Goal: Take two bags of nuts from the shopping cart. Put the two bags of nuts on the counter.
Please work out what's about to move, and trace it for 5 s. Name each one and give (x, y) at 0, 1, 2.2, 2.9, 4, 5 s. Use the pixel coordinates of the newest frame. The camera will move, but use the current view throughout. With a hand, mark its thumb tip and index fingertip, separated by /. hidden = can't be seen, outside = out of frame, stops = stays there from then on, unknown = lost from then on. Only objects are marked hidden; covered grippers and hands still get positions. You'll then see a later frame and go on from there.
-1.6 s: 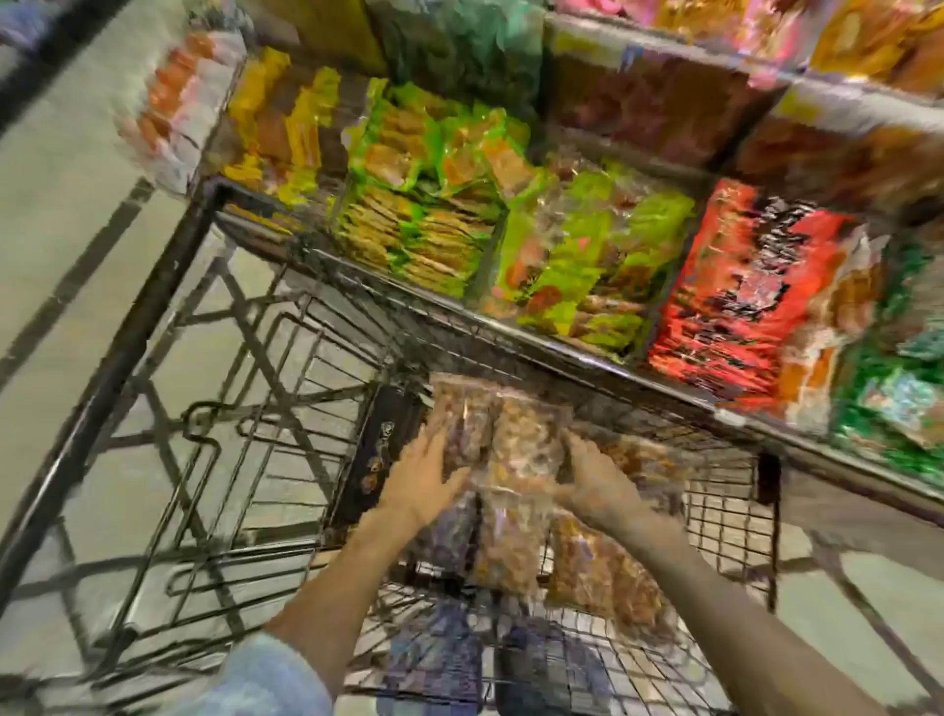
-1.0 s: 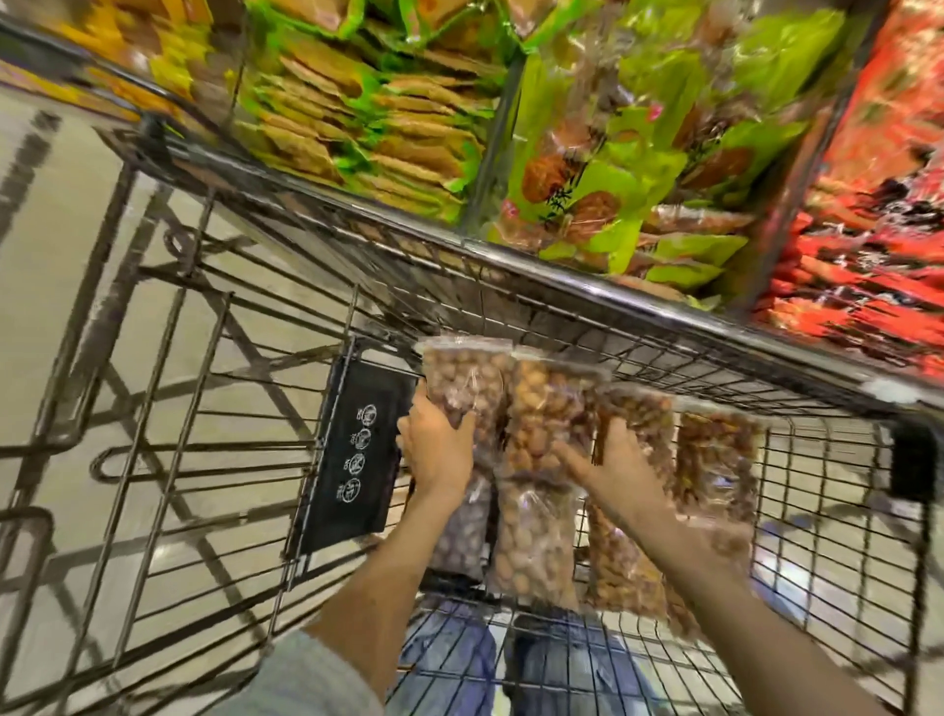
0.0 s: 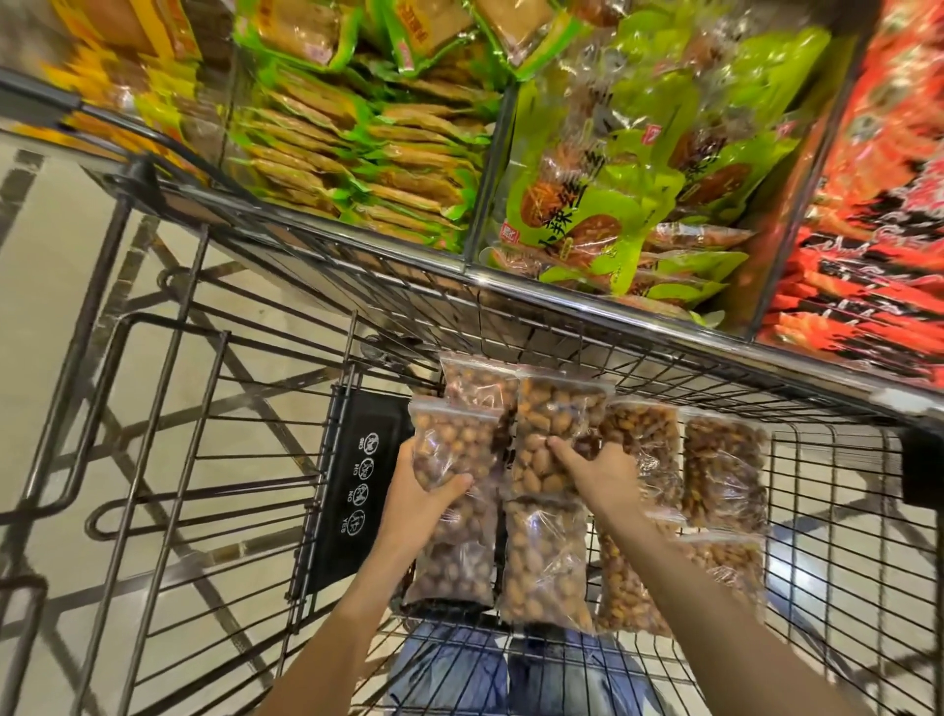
clear bag of dark round nuts: (453, 450) (515, 540) hidden hidden hidden hidden
clear bag of light brown nuts: (556, 434) (719, 633) hidden hidden hidden hidden
left hand: (471, 479)/(433, 434) (570, 592)/(491, 464) unknown
right hand: (547, 440)/(576, 473) (727, 652)/(751, 570) unknown

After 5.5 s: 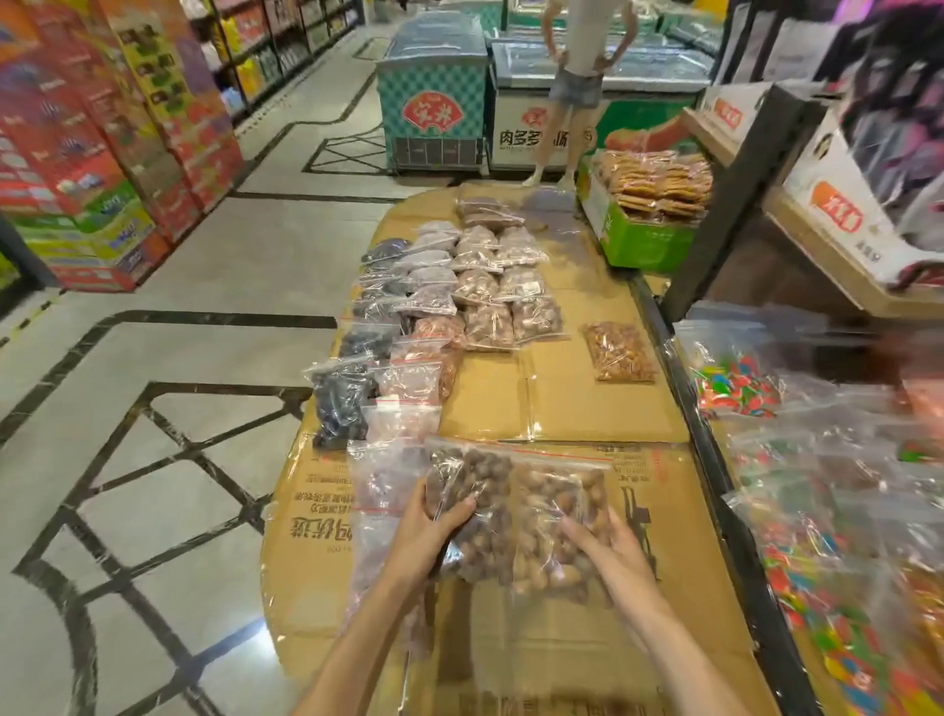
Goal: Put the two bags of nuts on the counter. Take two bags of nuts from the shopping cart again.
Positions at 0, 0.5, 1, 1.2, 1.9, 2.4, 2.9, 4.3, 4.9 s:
clear bag of dark round nuts: (469, 511) (488, 415) (481, 400) (479, 401) (480, 401) (480, 401) (480, 401) hidden hidden
clear bag of light brown nuts: (559, 524) (569, 466) (564, 441) (551, 415) (545, 397) (545, 404) (545, 404) hidden hidden
left hand: (479, 504)/(454, 474) (498, 398)/(476, 383) (509, 403)/(490, 376) (508, 405)/(489, 375) (508, 405)/(492, 381) (512, 414)/(495, 399) (616, 552)/(599, 518) outside unknown
right hand: (563, 515)/(578, 485) (569, 442)/(595, 428) (559, 408)/(581, 411) (546, 396)/(560, 389) (535, 406)/(554, 371) (536, 437)/(563, 380) (641, 578)/(680, 520) unknown

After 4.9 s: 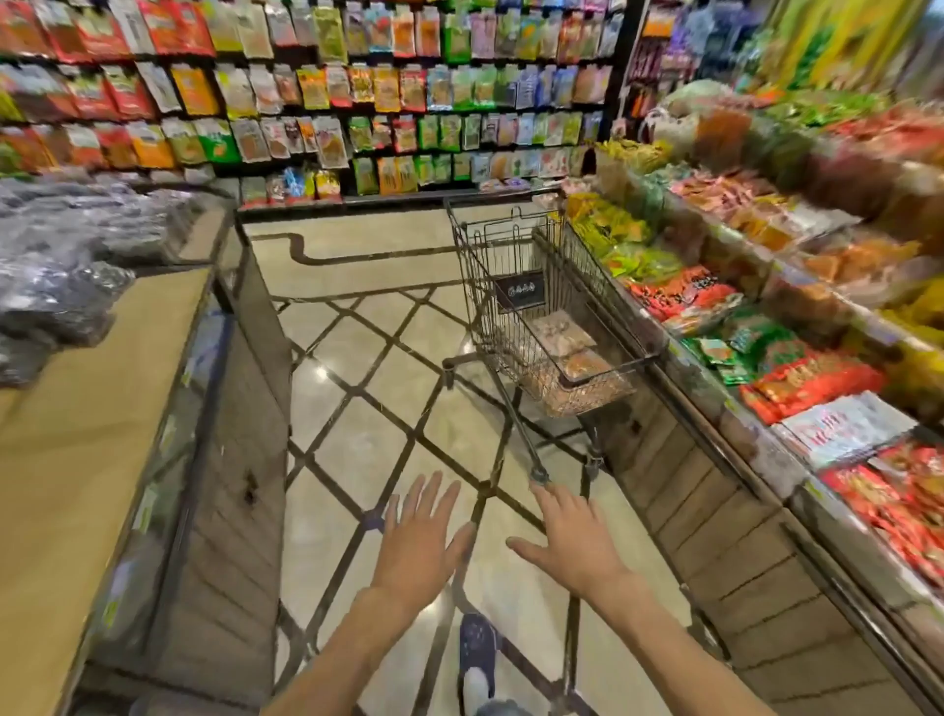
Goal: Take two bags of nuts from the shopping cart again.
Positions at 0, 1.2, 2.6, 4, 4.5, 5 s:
clear bag of dark round nuts: hidden (554, 326) (554, 326) (541, 309) (553, 288) (578, 288)
clear bag of light brown nuts: hidden (571, 340) (571, 340) (570, 330) (567, 308) (581, 310)
left hand: (466, 518)/(456, 474) (502, 259)/(506, 254) (552, 322)/(543, 322) (547, 304)/(541, 307) (562, 278)/(562, 283) (586, 275)/(601, 279)
right hand: (507, 534)/(530, 479) (514, 277)/(537, 276) (562, 320)/(575, 340) (566, 325)/(562, 332) (569, 297)/(579, 315) (585, 297)/(596, 315)

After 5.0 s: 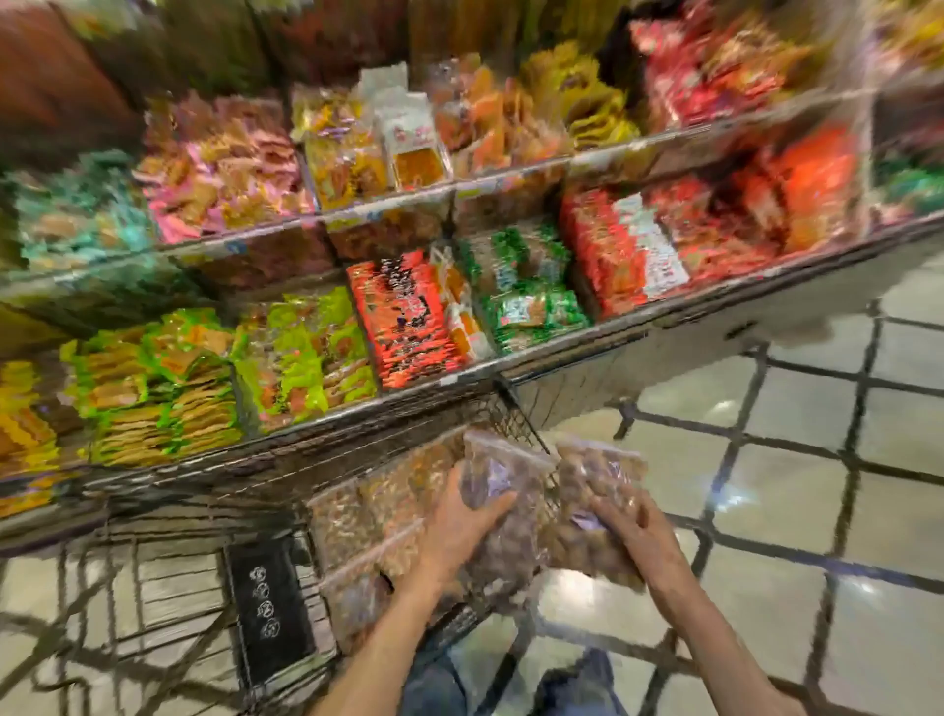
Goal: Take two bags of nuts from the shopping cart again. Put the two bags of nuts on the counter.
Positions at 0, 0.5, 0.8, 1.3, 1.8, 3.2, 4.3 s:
clear bag of dark round nuts: (501, 505) (878, 508) outside outside outside outside outside
clear bag of light brown nuts: (594, 511) outside outside outside outside outside outside
left hand: (517, 491)/(469, 451) (903, 506)/(878, 466) outside outside outside outside outside
right hand: (592, 502)/(602, 482) outside outside outside outside outside outside

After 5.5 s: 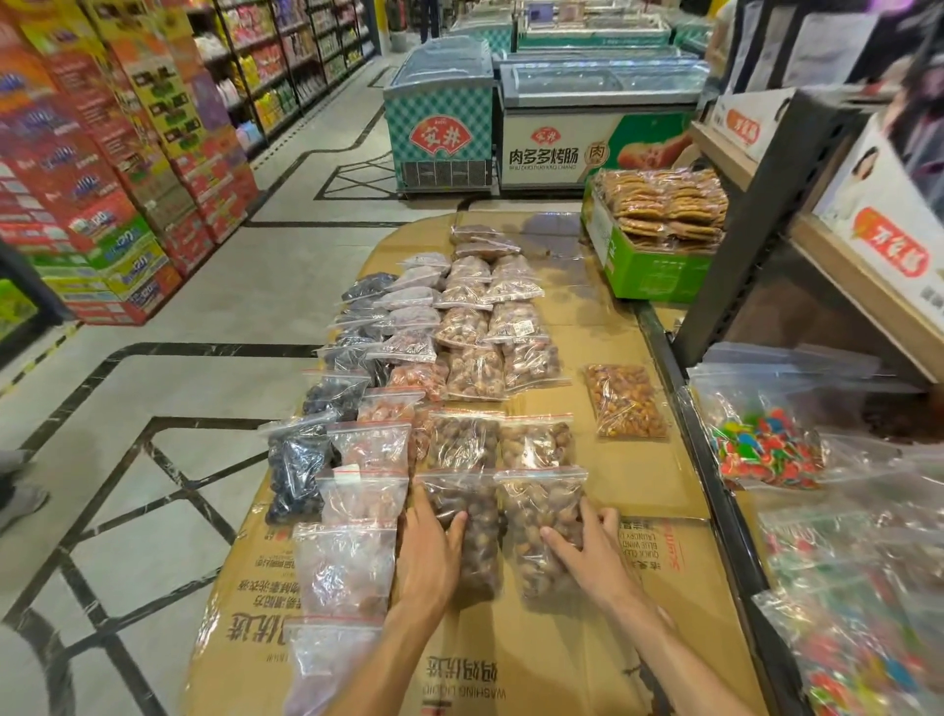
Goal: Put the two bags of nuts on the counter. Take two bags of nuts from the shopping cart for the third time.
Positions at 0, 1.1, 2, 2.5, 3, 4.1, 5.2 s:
clear bag of dark round nuts: (459, 528) (466, 504) stops
clear bag of light brown nuts: (544, 531) (559, 510) stops
left hand: (463, 508)/(425, 474) outside unknown
right hand: (542, 525)/(570, 496) outside unknown

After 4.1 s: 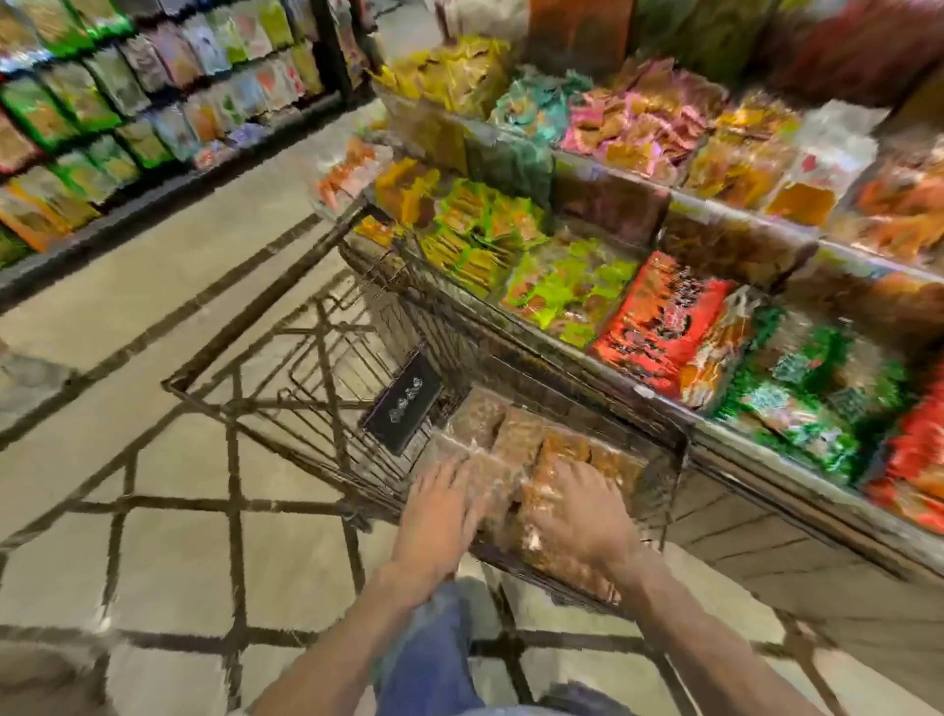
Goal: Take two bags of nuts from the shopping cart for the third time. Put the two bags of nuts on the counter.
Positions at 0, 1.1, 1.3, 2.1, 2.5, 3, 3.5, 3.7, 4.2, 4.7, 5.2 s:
clear bag of dark round nuts: (476, 418) (476, 418) (476, 418) (453, 410) (449, 415) (448, 410) (492, 423) (558, 472) outside outside hidden
clear bag of light brown nuts: (518, 438) (518, 438) (518, 438) (519, 438) (516, 437) (533, 430) (557, 508) (609, 584) outside hidden hidden
left hand: (486, 490)/(474, 460) (474, 418)/(456, 420) (471, 423)/(457, 424) (464, 411)/(445, 401) (462, 409)/(441, 405) (460, 409)/(445, 400) (513, 416)/(505, 398) (586, 474)/(581, 439) outside unknown
right hand: (524, 503)/(550, 450) (502, 431)/(527, 452) (507, 444)/(528, 453) (515, 441)/(518, 455) (502, 431)/(509, 444) (513, 405)/(543, 429) (549, 474)/(586, 493) (620, 566)/(646, 574) outside unknown

